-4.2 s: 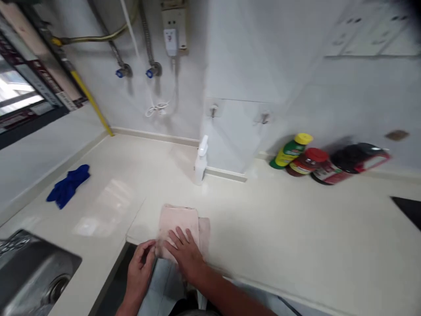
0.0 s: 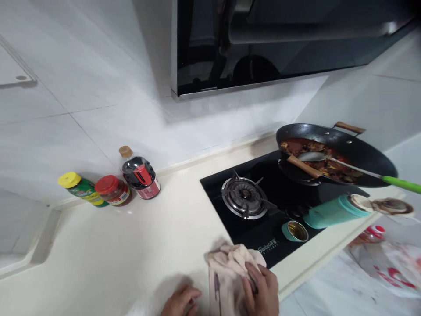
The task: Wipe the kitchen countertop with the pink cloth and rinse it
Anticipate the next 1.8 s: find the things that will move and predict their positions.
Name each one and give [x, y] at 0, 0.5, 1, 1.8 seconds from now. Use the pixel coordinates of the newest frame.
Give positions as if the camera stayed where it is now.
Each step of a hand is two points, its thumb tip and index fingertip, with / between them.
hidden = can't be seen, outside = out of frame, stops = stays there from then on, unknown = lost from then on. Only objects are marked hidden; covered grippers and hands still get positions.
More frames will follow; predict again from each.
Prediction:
pink cloth: [234, 276] [209, 228] [161, 234] [142, 288]
right hand: [243, 279]/[247, 260] [205, 219]/[211, 205] [154, 230]/[157, 211] [169, 272]/[173, 257]

